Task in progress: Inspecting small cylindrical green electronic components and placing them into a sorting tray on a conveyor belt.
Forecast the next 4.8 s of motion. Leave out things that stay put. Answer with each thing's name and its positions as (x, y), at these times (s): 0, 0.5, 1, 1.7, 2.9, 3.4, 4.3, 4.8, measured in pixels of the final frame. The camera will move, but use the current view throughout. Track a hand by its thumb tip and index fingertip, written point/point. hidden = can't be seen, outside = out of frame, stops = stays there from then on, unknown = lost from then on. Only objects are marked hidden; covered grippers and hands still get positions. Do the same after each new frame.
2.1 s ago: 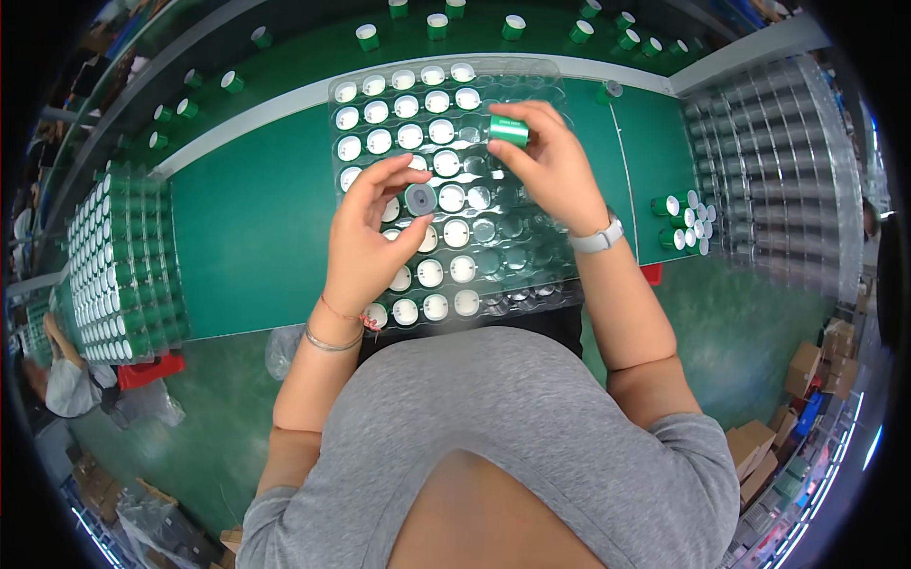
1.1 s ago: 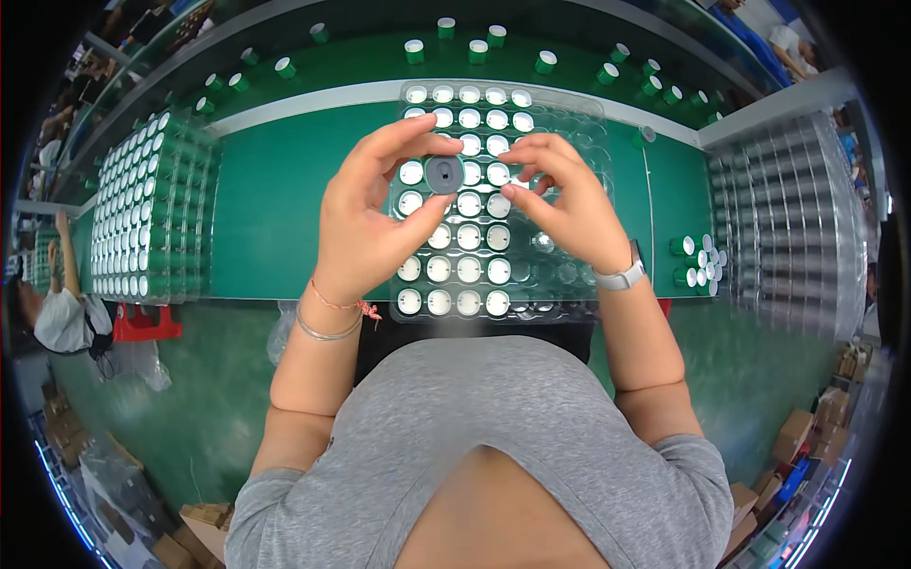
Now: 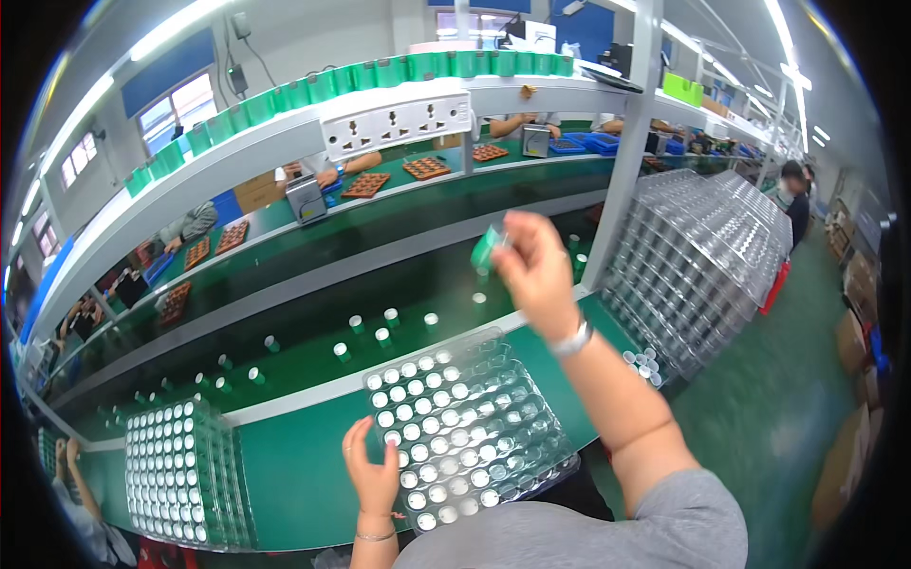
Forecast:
green cylindrical component: (488, 250) (567, 63) (556, 64) hidden hidden hidden hidden hidden
green cylindrical component: (505, 284) (505, 284) (505, 284) (505, 284) (448, 390) (432, 417) stops
green cylindrical component: (509, 299) (509, 299) (509, 299) (509, 299) (462, 398) (469, 396) (457, 398) (459, 397)
left hand: (396, 448)/(376, 423) (378, 457)/(366, 444) (378, 455)/(370, 447) (377, 454)/(371, 447) (430, 429)/(410, 403) (441, 431)/(429, 404) stops
right hand: (498, 251)/(502, 223) (557, 48)/(574, 52) (548, 63)/(555, 56) (534, 141)/(540, 138) (456, 382)/(443, 376) (462, 397)/(455, 398) (459, 415)/(446, 401) (461, 416)/(447, 400)

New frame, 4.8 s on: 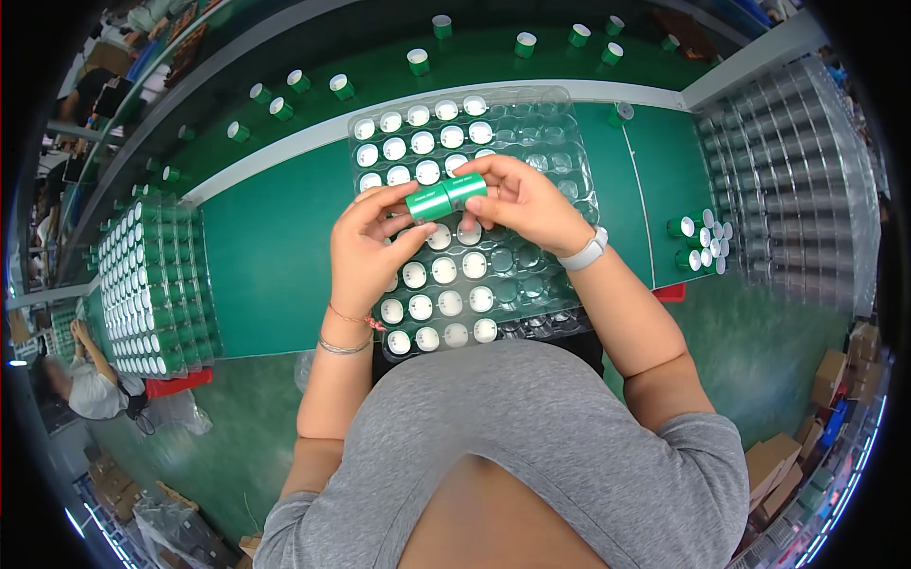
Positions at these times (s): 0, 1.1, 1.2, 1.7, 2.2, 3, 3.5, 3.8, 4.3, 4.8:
green cylindrical component: (427, 203) (425, 184) (426, 189) (439, 205) (440, 205) (430, 206) (424, 228) (437, 231) (503, 227) (499, 226)
green cylindrical component: (465, 191) (476, 176) (480, 173) (470, 197) (470, 198) (489, 155) (503, 172) (495, 193) stops
left hand: (428, 228)/(417, 184) (432, 204)/(418, 165) (435, 209)/(424, 169) (444, 223)/(443, 181) (447, 225)/(444, 183) (435, 224)/(427, 184) (431, 247)/(426, 204) (445, 252)/(435, 205) (436, 247)/(417, 199) (341, 224)/(337, 208)
right hand: (467, 203)/(454, 173) (473, 196)/(470, 152) (472, 197)/(469, 153) (463, 219)/(458, 180) (466, 219)/(458, 183) (484, 178)/(480, 138) (512, 184)/(497, 154) (500, 211)/(481, 171) (503, 245)/(499, 211) (521, 79)/(528, 47)

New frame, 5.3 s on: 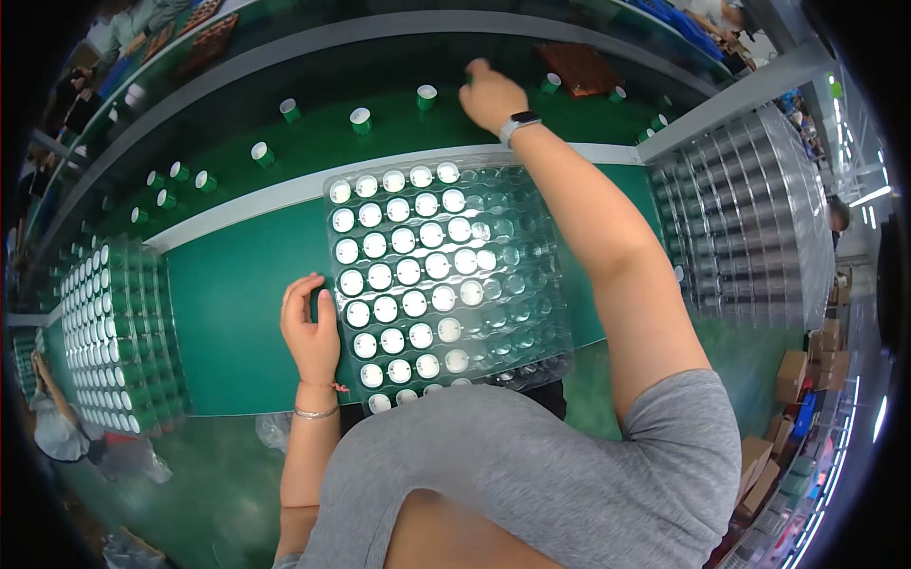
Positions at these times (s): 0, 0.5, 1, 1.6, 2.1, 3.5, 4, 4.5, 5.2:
green cylindrical component: (500, 85) (471, 73) (530, 355) (492, 416) (460, 374) (458, 367) (471, 365) stops
green cylindrical component: (534, 200) (535, 256) (533, 306) (507, 389) (486, 361) (497, 346) (492, 356) stops
left hand: (322, 293)/(320, 279) (315, 291)/(321, 280) (307, 283)/(299, 262) (455, 374)/(455, 338) (442, 366)/(435, 329) (446, 349)/(442, 325) (466, 368)/(460, 331) (474, 367)/(466, 330) (473, 369)/(468, 334)
right hand: (464, 90)/(474, 69) (458, 74)/(472, 61) (499, 291)/(486, 254) (487, 364)/(476, 329) (487, 357)/(481, 335) (486, 349)/(490, 316) (484, 357)/(478, 333) stops

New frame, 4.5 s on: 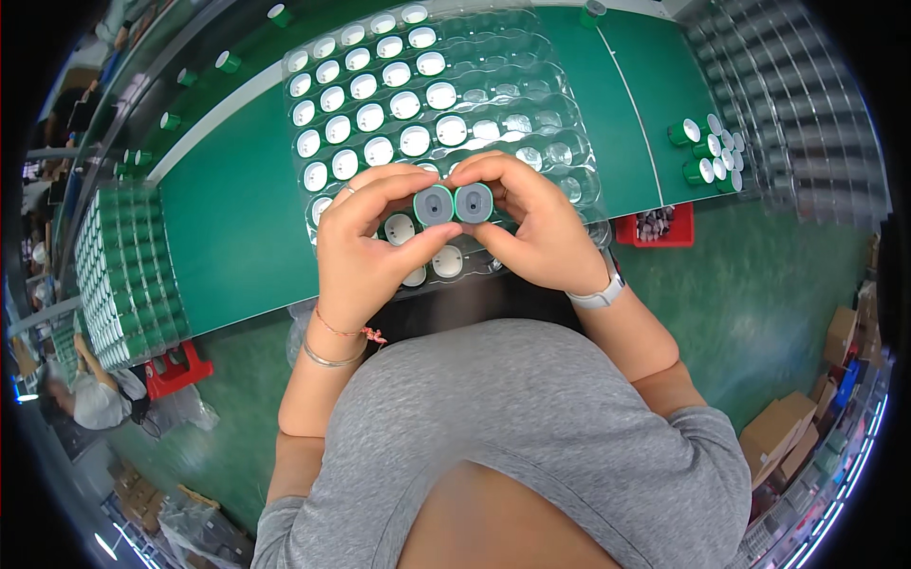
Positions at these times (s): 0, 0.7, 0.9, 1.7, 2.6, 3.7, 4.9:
green cylindrical component: (434, 205) (433, 207) (434, 206) (394, 190) (466, 210) stops
green cylindrical component: (473, 202) (473, 203) (473, 203) (464, 168) (453, 168) stops
green cylindrical component: hidden hidden hidden hidden outside outside (282, 76)
green cylindrical component: hidden hidden hidden hidden outside outside (335, 61)
left hand: (454, 230)/(435, 176) (453, 232)/(436, 179) (454, 231)/(435, 182) (391, 221)/(379, 173) (269, 94)/(254, 74) (305, 97)/(282, 69) (323, 111)/(308, 75)
right hand: (474, 224)/(458, 182) (473, 214)/(455, 183) (472, 212)/(456, 183) (469, 190)/(453, 139) (489, 146)/(481, 100) outside (359, 89)/(341, 52)

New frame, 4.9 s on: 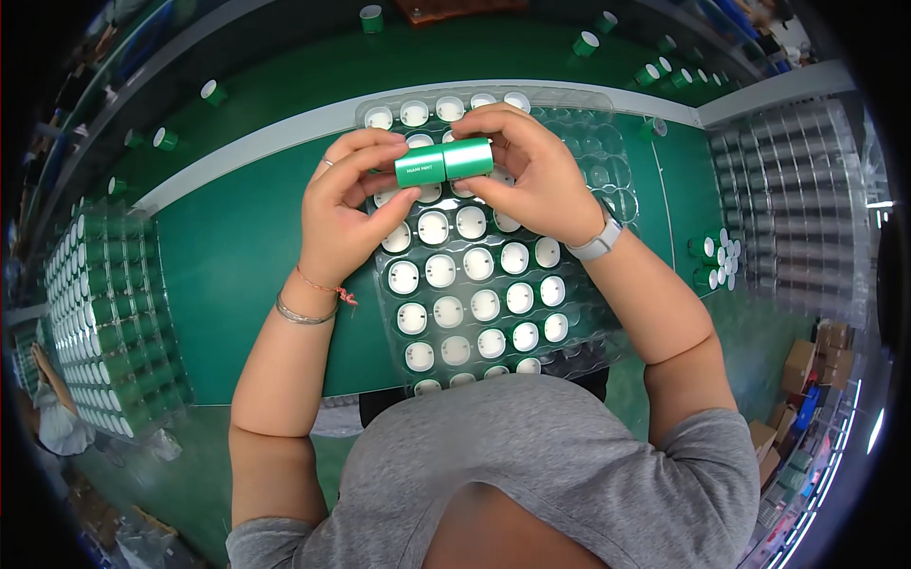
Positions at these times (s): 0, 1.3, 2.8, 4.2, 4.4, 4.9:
green cylindrical component: (420, 166) (407, 181) stops
green cylindrical component: (468, 158) (455, 174) (454, 172) (476, 156) (464, 155) (455, 166)
left hand: (411, 193)/(407, 148) (396, 184)/(379, 159) (428, 205)/(416, 160) (421, 202)/(403, 156) (423, 203)/(400, 156) (428, 212)/(402, 154)
right hand: (463, 183)/(452, 134) (452, 199)/(441, 154) (454, 197)/(439, 153) (476, 162)/(456, 156) (463, 179)/(440, 140) (457, 191)/(437, 147)

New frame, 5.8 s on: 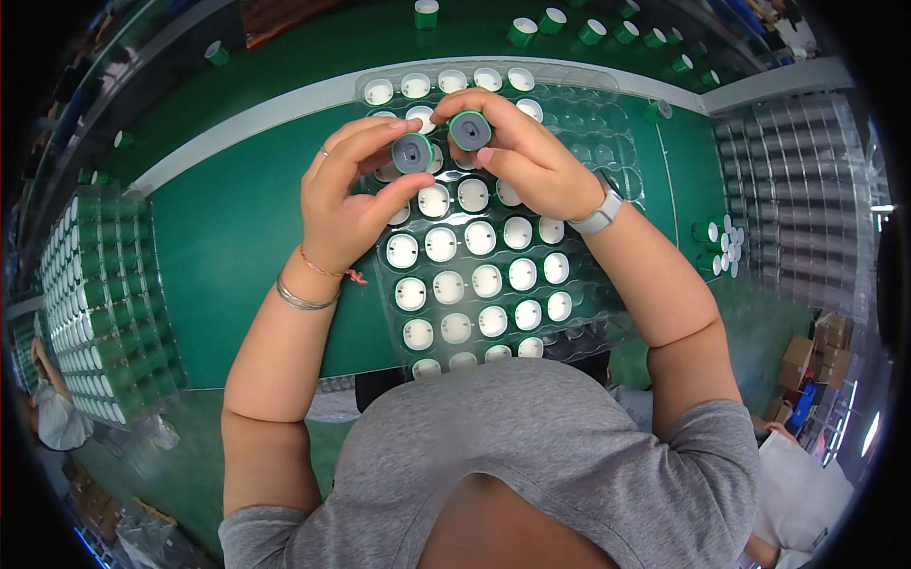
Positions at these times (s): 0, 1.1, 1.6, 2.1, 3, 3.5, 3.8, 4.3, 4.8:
green cylindrical component: (411, 154) (407, 152) (408, 152) (410, 153) (414, 156) (410, 138) (411, 130) (460, 183) (552, 97)
green cylindrical component: (470, 131) (483, 140) (483, 139) (483, 142) (456, 140) (576, 63) (597, 293) (562, 346) (562, 346)
right hand: (483, 155)/(441, 119) (499, 161)/(454, 135) (500, 159)/(457, 137) (501, 164)/(458, 142) (458, 167)/(437, 123) (543, 84)/(547, 27) (576, 325)/(595, 273) (535, 331)/(555, 271) (538, 115)/(555, 82)

